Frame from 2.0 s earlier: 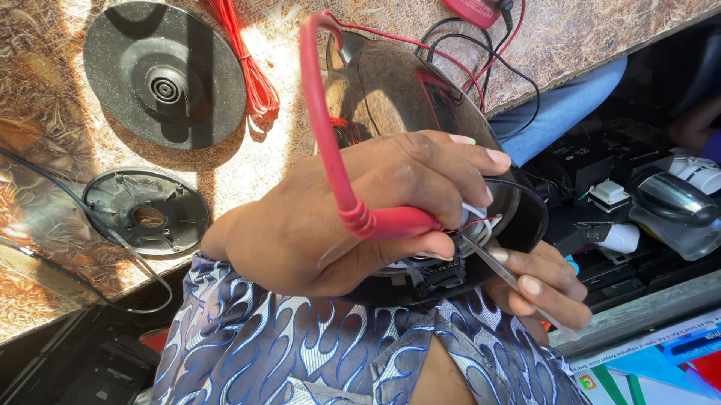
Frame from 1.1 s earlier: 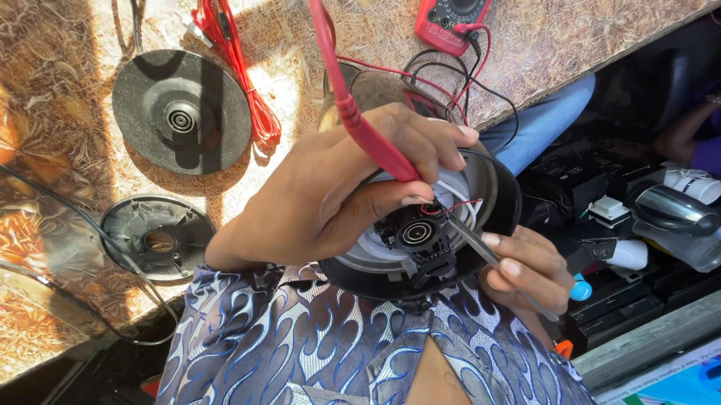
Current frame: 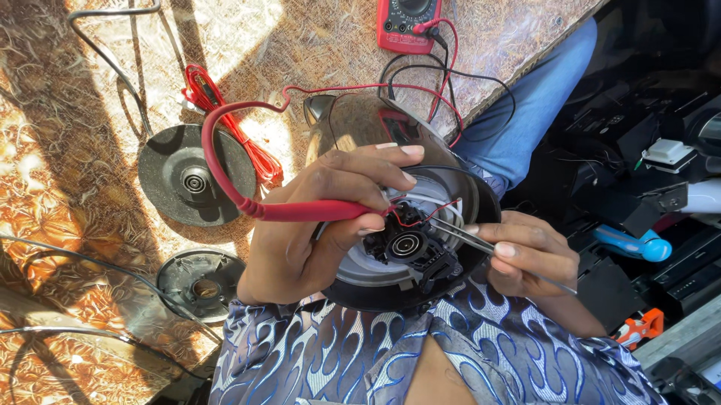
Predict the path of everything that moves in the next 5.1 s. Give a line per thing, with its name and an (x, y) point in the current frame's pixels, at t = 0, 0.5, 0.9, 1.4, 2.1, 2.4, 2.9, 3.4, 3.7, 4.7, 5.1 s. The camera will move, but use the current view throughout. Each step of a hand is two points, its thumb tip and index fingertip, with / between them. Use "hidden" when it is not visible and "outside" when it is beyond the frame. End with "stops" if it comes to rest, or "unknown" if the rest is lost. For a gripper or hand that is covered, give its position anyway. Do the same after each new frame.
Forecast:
steel electric kettle with open underside: (397, 202) (406, 201) (405, 200) (424, 218) (436, 235) (425, 230) (416, 233) (417, 237) (415, 237) (409, 228) (393, 227)
red multimeter probe: (315, 210) (322, 215) (319, 213) (345, 212) (360, 220) (347, 220) (343, 236) (341, 252) (337, 255) (338, 237) (343, 240)
metal tweezers: (501, 254) (510, 256) (517, 248) (510, 295) (506, 306) (504, 303) (502, 304) (486, 320) (487, 319) (517, 319) (496, 314)
left hand: (371, 218)/(383, 207) (377, 217)/(386, 209) (377, 216)/(389, 207) (397, 228)/(409, 222) (405, 238)/(419, 228) (397, 233)/(409, 225) (397, 245)/(408, 234) (397, 259)/(406, 246) (393, 261)/(403, 247) (386, 242)/(402, 228) (388, 246)/(400, 231)
right hand: (507, 257)/(498, 249) (515, 260)/(502, 246) (527, 250)/(518, 240) (524, 335)/(485, 277) (498, 323)/(481, 284) (495, 313)/(481, 282) (492, 310)/(476, 278) (477, 327)/(467, 295) (478, 322)/(469, 291) (528, 365)/(504, 307) (477, 329)/(468, 283)

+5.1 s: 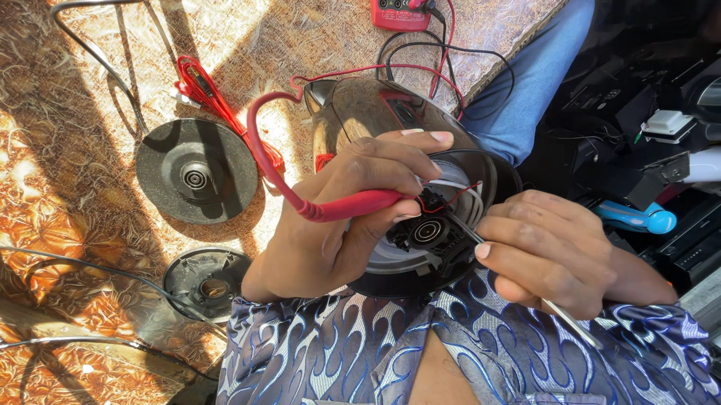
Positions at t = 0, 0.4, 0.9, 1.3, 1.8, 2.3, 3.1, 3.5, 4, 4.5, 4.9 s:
steel electric kettle with open underside: (410, 187) (404, 186) (405, 185) (406, 186) (412, 177) (443, 174) (456, 175) (457, 177) (454, 177) (451, 178) (445, 179)
red multimeter probe: (358, 205) (361, 208) (356, 211) (354, 210) (347, 204) (344, 204) (346, 210) (345, 213) (341, 219) (339, 222) (340, 211)
metal tweezers: (520, 277) (517, 270) (500, 281) (516, 268) (530, 278) (512, 257) (531, 269) (524, 272) (522, 273) (519, 274) (516, 269)
right hand: (502, 293)/(488, 248) (494, 275)/(482, 239) (475, 293)/(472, 253) (484, 273)/(473, 241) (530, 309)/(505, 257) (517, 292)/(494, 246) (520, 289)/(496, 246) (515, 287)/(493, 249) (510, 285)/(490, 248) (501, 281)/(483, 244) (504, 285)/(487, 244)

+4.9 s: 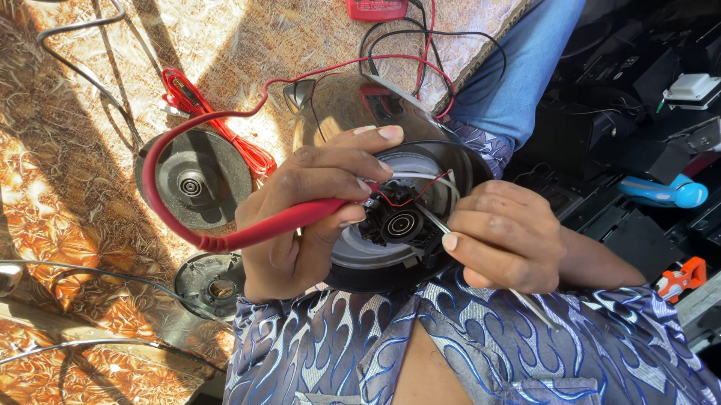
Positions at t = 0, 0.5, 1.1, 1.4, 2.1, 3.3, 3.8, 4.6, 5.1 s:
steel electric kettle with open underside: (389, 182) (385, 178) (388, 180) (390, 179) (408, 181) (464, 176) (450, 163) (441, 191) (428, 192)
red multimeter probe: (284, 222) (280, 223) (291, 229) (281, 216) (288, 222) (408, 279) (430, 262) (500, 257) (501, 268)
metal tweezers: (484, 264) (488, 260) (489, 252) (500, 255) (496, 266) (537, 263) (548, 254) (552, 257) (558, 261)
left hand: (351, 211)/(362, 194) (348, 209)/(359, 195) (355, 212)/(368, 199) (346, 203)/(362, 189) (355, 206)/(366, 193) (472, 259)/(450, 225) (474, 237)/(456, 211) (477, 219)/(458, 196) (480, 223)/(469, 202)
right hand: (471, 281)/(457, 239) (466, 269)/(452, 232) (458, 252)/(444, 224) (480, 264)/(454, 227) (477, 278)/(458, 236) (555, 291)/(502, 249) (568, 282)/(510, 240) (569, 282)/(515, 240) (553, 279)/(502, 239)

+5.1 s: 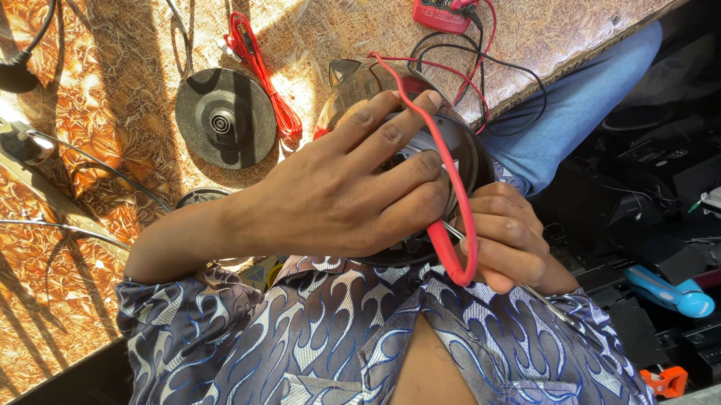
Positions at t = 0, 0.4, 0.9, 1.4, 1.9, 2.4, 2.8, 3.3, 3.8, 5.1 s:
steel electric kettle with open underside: (403, 161) (406, 158) (420, 160) (414, 162) (410, 162) (402, 163) (391, 158) (350, 135) (358, 152) (412, 178)
red multimeter probe: (444, 247) (442, 250) (432, 246) (420, 238) (415, 241) (401, 248) (424, 257) (379, 224) (376, 171) (318, 196)
metal tweezers: (507, 273) (504, 266) (544, 220) (509, 235) (480, 248) (476, 246) (481, 251) (480, 257) (478, 266) hidden
left hand: (438, 200)/(438, 184) (438, 196)/(431, 185) (436, 197)/(426, 187) (447, 203)/(433, 184) (438, 204)/(423, 185) (419, 221)/(413, 191) (406, 201)/(407, 194) (363, 182)/(405, 169) (389, 176)/(392, 150) (386, 200)/(380, 172)
right hand: (495, 286)/(466, 242) (502, 290)/(479, 244) (528, 225)/(503, 227) (471, 239)/(455, 232) (459, 255)/(457, 241) (456, 253)/(462, 244) (455, 252)/(474, 251) (491, 240)/(486, 250) (461, 289)/(448, 242) (505, 38)/(505, 38)

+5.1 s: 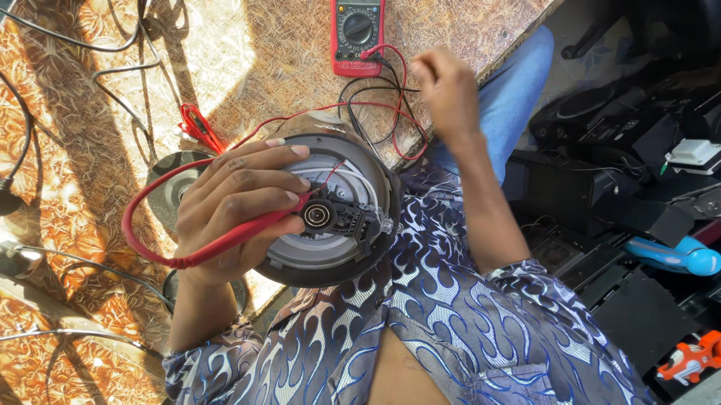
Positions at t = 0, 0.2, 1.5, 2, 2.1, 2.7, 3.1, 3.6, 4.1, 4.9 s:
steel electric kettle with open underside: (321, 200) (322, 200) (289, 207) (293, 208) (294, 207) (293, 204) (293, 204) (310, 199) (314, 199) (311, 191)
red multimeter probe: (242, 233) (223, 239) (257, 235) (281, 242) (284, 244) (282, 241) (279, 241) (270, 240) (271, 242) (299, 267)
black multimeter probe: (358, 126) (358, 126) (439, 241) (430, 250) (425, 252) (411, 255) (411, 257) (437, 209) (440, 203) (427, 205)
left hand: (302, 223)/(293, 202) (284, 227)/(282, 204) (294, 236)/(291, 212) (312, 233)/(300, 211) (313, 235)/(303, 211) (311, 229)/(304, 207) (308, 228)/(304, 205) (294, 226)/(295, 206) (297, 225)/(294, 208) (302, 231)/(302, 210)
right hand: (413, 70)/(413, 69) (416, 78)/(421, 86) (400, 245)/(395, 224) (383, 244)/(386, 229) (378, 242)/(384, 228) (364, 245)/(367, 231) (365, 245)/(367, 231) (414, 225)/(422, 218) (411, 228)/(426, 209) (404, 234)/(423, 210)

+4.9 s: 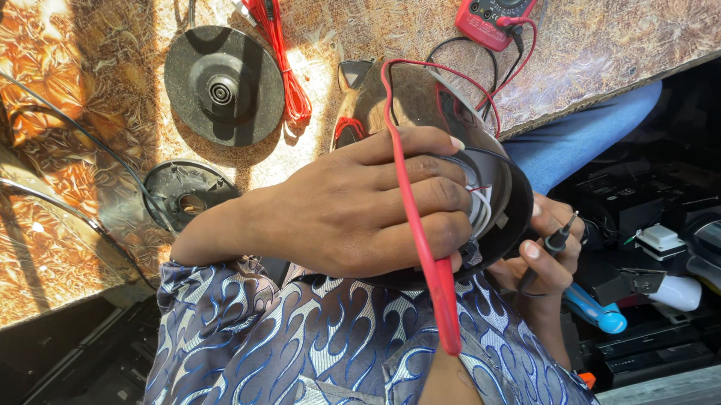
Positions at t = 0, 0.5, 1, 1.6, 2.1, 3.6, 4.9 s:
steel electric kettle with open underside: (430, 178) (429, 180) (432, 181) (431, 182) (445, 187) (460, 194) (458, 197)
red multimeter probe: (445, 298) (443, 302) (445, 302) (443, 299) (442, 306) (490, 276) (499, 263)
black multimeter probe: (549, 250) (547, 252) (548, 252) (548, 253) (550, 257) (531, 265) (534, 264)
left hand: (468, 258)/(465, 224) (463, 262)/(460, 230) (471, 264)/(459, 231) (470, 265)/(459, 230) (486, 284)/(474, 239) (521, 246)/(511, 219) (511, 244)/(510, 223)
right hand: (485, 256)/(530, 248) (486, 257)/(530, 252) (485, 263)/(529, 252) (483, 261)/(529, 253) (484, 264)/(531, 256) (481, 265)/(517, 269) (476, 269)/(517, 271)

